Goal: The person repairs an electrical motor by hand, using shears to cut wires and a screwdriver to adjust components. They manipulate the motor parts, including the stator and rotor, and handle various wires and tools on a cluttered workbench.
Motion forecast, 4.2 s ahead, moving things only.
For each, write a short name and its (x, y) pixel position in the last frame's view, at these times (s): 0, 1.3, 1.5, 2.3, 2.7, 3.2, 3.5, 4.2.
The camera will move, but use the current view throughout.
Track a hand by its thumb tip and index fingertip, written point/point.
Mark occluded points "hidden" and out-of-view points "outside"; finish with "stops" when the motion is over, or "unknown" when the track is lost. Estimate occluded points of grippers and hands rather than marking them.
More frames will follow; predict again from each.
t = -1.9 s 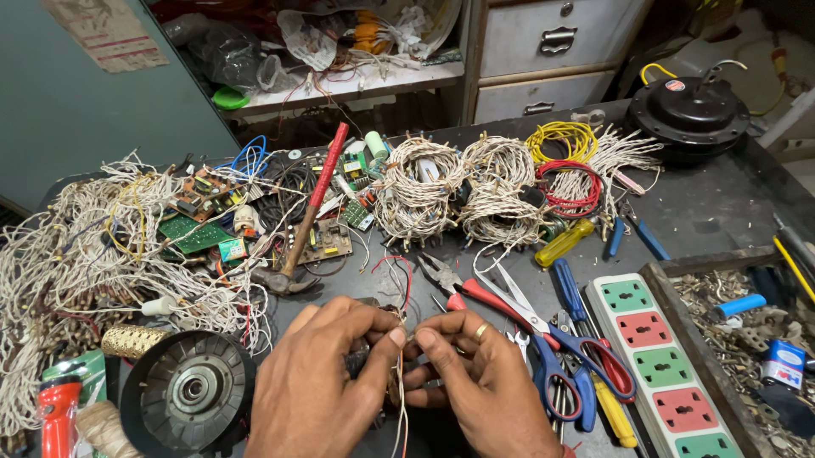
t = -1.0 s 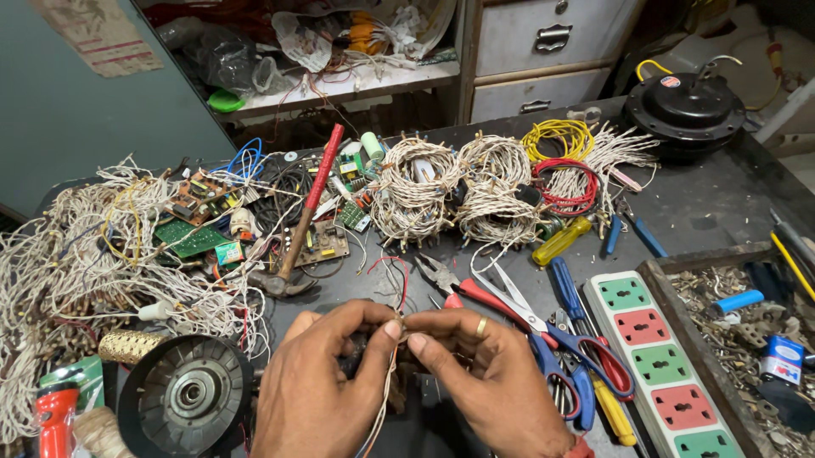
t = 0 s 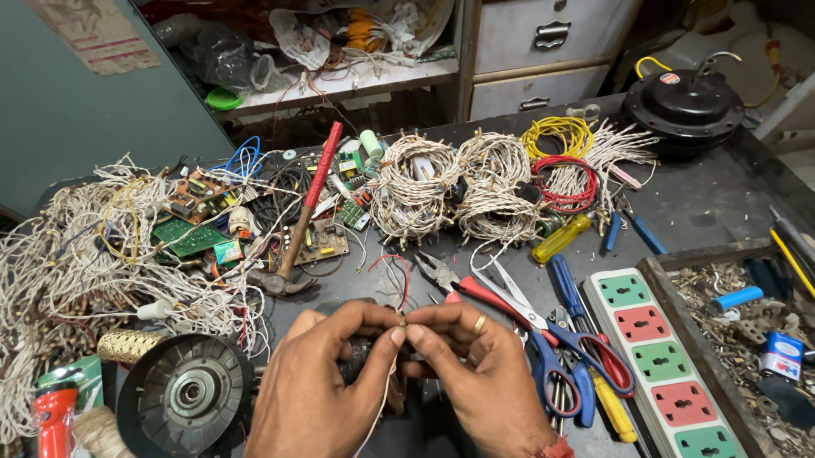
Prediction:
grey motor stator with lead wires: (357, 351) (352, 352) (350, 354) (353, 354) (355, 353) (354, 351) (357, 351) (354, 312)
right hand: (418, 336)/(410, 325) (411, 352)/(402, 328) (410, 350)/(401, 334) (413, 344)/(401, 337) (414, 346)/(409, 338) (407, 361)/(398, 334) (408, 356)/(401, 336) (421, 340)/(413, 333)

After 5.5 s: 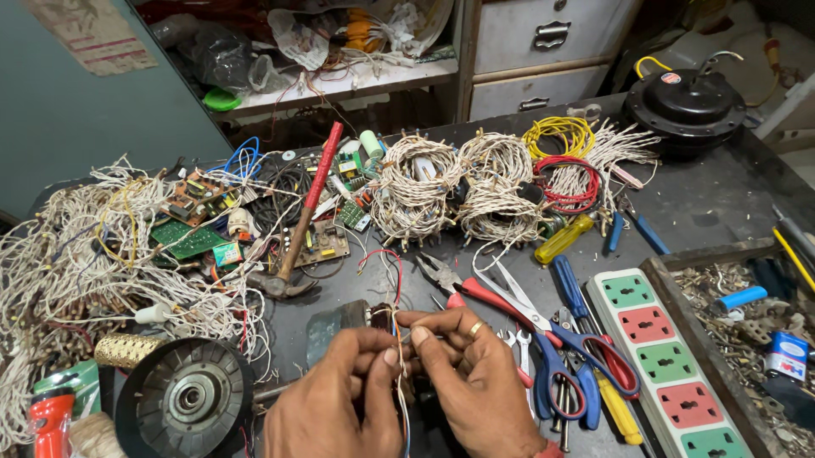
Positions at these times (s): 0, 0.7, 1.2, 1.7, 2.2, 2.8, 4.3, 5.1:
grey motor stator with lead wires: (346, 326) (352, 333) (349, 334) (352, 332) (359, 326) (361, 321) (361, 347) (362, 363)
left hand: (386, 359)/(383, 343) (384, 379)/(383, 366) (382, 379)/(378, 364) (382, 378)/(379, 366) (378, 357)/(380, 342) (376, 348)/(375, 334) (375, 338)/(375, 327) (381, 359)/(382, 342)
right hand: (421, 338)/(413, 332) (413, 339)/(409, 334) (407, 338)/(401, 331) (410, 333)/(404, 328) (405, 336)/(401, 334) (408, 339)/(405, 340) (423, 340)/(419, 358) (428, 331)/(422, 348)

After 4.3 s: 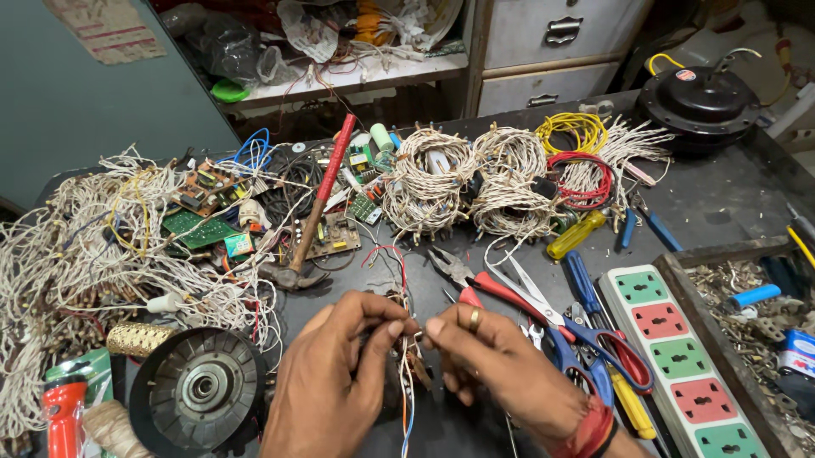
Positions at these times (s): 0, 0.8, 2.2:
grey motor stator with lead wires: (376, 333) (377, 350) (373, 339)
left hand: (391, 325)/(391, 314) (397, 346)/(399, 329) (393, 340)/(392, 319)
right hand: (437, 328)/(432, 346) (443, 319)/(436, 335) (445, 318)/(439, 326)

